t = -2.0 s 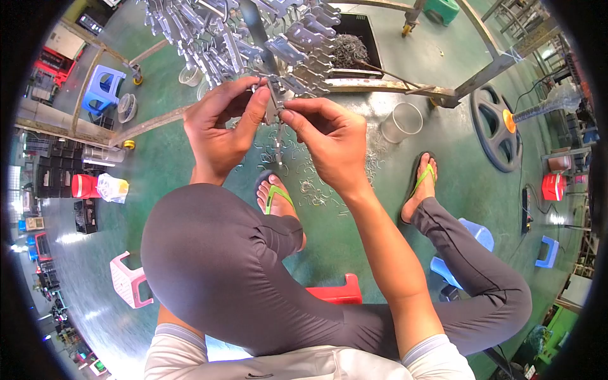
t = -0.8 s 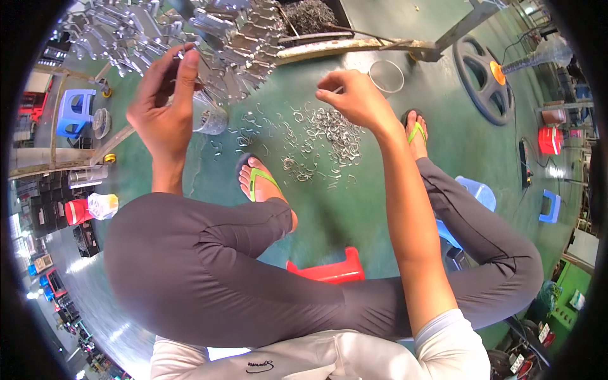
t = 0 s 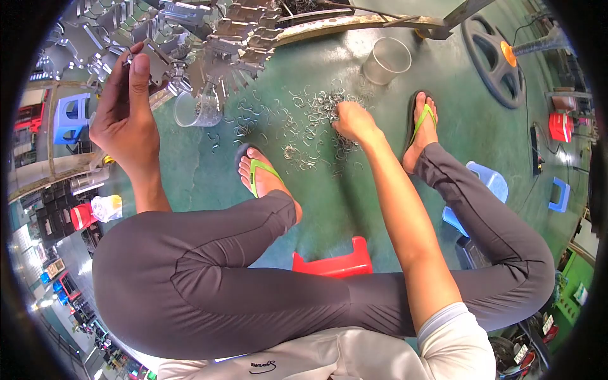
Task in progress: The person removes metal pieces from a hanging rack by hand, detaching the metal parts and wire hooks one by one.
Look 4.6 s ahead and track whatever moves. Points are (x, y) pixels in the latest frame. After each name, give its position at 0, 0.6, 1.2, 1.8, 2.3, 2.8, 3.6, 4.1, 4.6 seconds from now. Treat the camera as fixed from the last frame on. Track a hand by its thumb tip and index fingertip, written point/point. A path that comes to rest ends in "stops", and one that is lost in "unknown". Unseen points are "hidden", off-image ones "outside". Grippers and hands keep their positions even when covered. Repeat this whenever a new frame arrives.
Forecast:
flat silver metal plate: (155, 68) (158, 73) (168, 76) (174, 94) (176, 103) (162, 111) (163, 106) (196, 116) (157, 141)
small curved wire hook: hidden hidden hidden (301, 45) (133, 77) (118, 98) (130, 76) (134, 94) (138, 108)
left hand: (140, 60)/(134, 45) (146, 67)/(140, 55) (155, 66)/(145, 53) (172, 86)/(151, 66) (182, 116)/(157, 85) (165, 124)/(151, 93) (173, 130)/(185, 85) (191, 144)/(184, 106) (174, 164)/(171, 126)
right hand: (336, 123)/(342, 117) (299, 100)/(300, 98) (340, 82)/(338, 80) (305, 48)/(303, 45) (154, 56)/(135, 47) (125, 96)/(126, 81) (133, 86)/(144, 68) (244, 99)/(244, 92) (151, 115)/(151, 92)

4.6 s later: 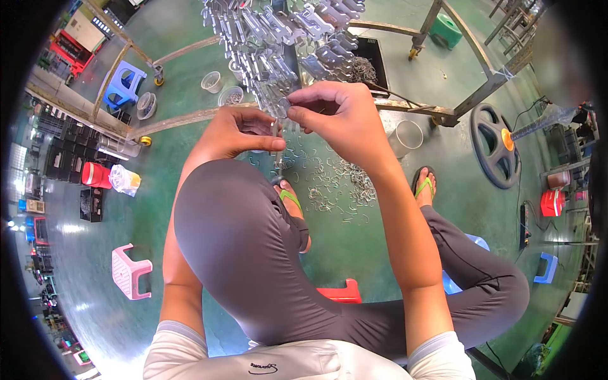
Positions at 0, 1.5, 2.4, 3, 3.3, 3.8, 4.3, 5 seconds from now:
flat silver metal plate: (276, 128) (328, 96) (310, 84) (306, 95) (302, 97) (306, 132) (298, 131) (295, 127)
notched silver metal plate: hidden (280, 23) (283, 44) (290, 51) (290, 53) (303, 108) (291, 114) (282, 111)
small curved wire hook: (284, 104) (324, 72) (307, 60) (304, 68) (300, 70) hidden hidden hidden
left hand: (281, 145)/(275, 127) (295, 22)/(274, 14) (273, 30)/(269, 29) (280, 37)/(279, 33) (280, 35)/(281, 30) (303, 124)/(297, 114) (302, 117)/(295, 109) (291, 121)/(283, 108)
right hand: (295, 111)/(293, 100) (333, 77)/(336, 69) (314, 69)/(317, 59) (312, 80)/(314, 71) (306, 79)/(309, 70) (303, 84)/(302, 78) (346, 95)/(344, 94) (334, 152)/(332, 151)

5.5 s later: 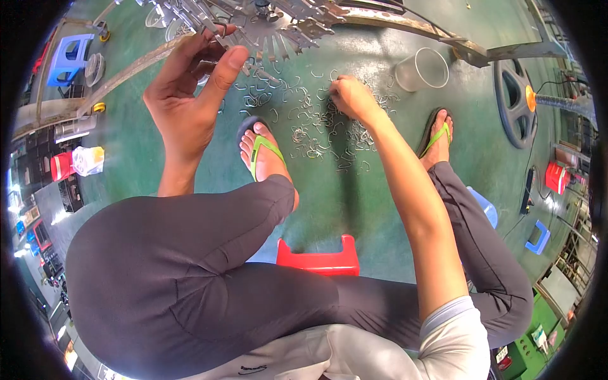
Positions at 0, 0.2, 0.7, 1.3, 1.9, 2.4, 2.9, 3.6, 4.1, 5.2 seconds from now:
flat silver metal plate: (255, 71) (257, 74) (255, 72) (251, 78) (257, 77) (264, 79) (262, 78) (259, 77) (257, 77) (283, 55)
notched silver metal plate: (220, 40) (225, 42) (224, 39) (223, 43) (221, 46) (234, 57) (242, 45) (218, 58) (219, 54) hidden
small curved wire hook: hidden hidden hidden (324, 105) (297, 108) (281, 77) (263, 82) (272, 90) (272, 87) hidden
left hand: (238, 58)/(219, 30) (240, 60)/(220, 30) (241, 57)/(220, 28) (237, 59)/(221, 31) (228, 55)/(219, 29) (225, 55)/(218, 30) (264, 72)/(208, 21) (248, 70)/(181, 42) (247, 66)/(184, 35) (282, 72)/(278, 69)
right hand: (338, 95)/(332, 94) (326, 106)/(326, 104) (319, 99)/(324, 98) (324, 109)/(326, 107) (303, 109)/(308, 104) (283, 91)/(283, 71) (267, 97)/(262, 77) (278, 100)/(281, 89) (278, 94)/(282, 84) (293, 68)/(294, 57)

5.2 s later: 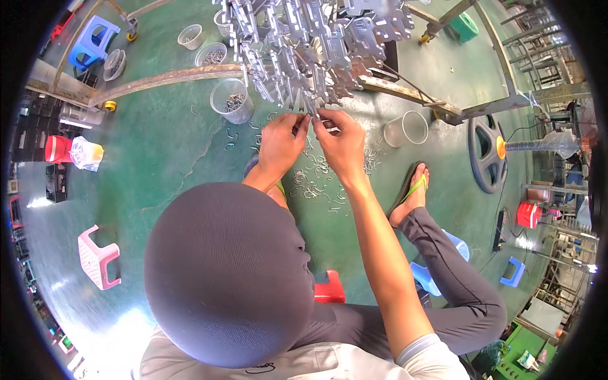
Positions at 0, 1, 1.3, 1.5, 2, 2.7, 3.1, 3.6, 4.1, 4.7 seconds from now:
flat silver metal plate: hidden (296, 132) (292, 123) (295, 126) (303, 139) hidden hidden hidden outside hidden
flat silver metal plate: hidden hidden hidden hidden hidden hidden hidden hidden (435, 209) (469, 197)
left hand: (307, 121)/(304, 118) (305, 139)/(301, 114) (304, 134)/(297, 110) (306, 144)/(302, 115) (311, 160)/(316, 135) unknown
right hand: (318, 119)/(320, 111) (313, 147)/(312, 142) (319, 140)/(318, 136) (359, 112)/(361, 104) outside unknown

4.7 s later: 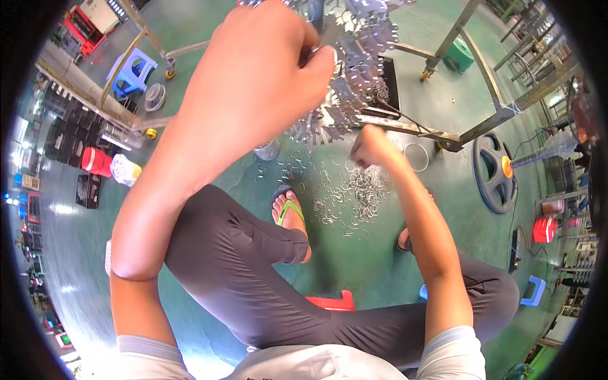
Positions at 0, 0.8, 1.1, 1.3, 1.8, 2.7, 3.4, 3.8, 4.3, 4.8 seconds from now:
flat silver metal plate: (328, 38) (378, 49) (391, 42) (392, 25) outside (393, 12) hidden hidden hidden hidden
flat silver metal plate: (366, 157) (378, 136) (381, 108) (383, 88) (420, 56) (383, 92) (359, 114) (339, 142) (345, 143) (331, 143)
small curved wire hook: hidden (391, 11) outside outside outside outside hidden hidden hidden hidden
left hand: (335, 52)/(293, 70) (369, 65)/(333, 78) (385, 65)/(360, 65) outside outside outside (300, 63)/(300, 52) (321, 168)/(317, 152) (325, 148)/(321, 138) unknown
right hand: (356, 157)/(355, 154) (414, 18)/(402, 14) (418, 1)/outside outside outside outside outside outside (414, 17)/(398, 20) unknown

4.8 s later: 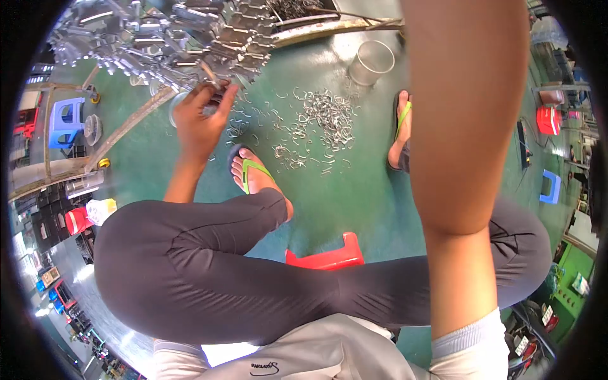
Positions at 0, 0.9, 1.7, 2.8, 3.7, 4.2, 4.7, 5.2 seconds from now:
flat silver metal plate: (213, 90) (221, 94) (222, 94) (227, 99) (245, 87) (235, 94) hidden hidden
small curved wire hook: hidden hidden (321, 135) (241, 99) hidden hidden hidden hidden

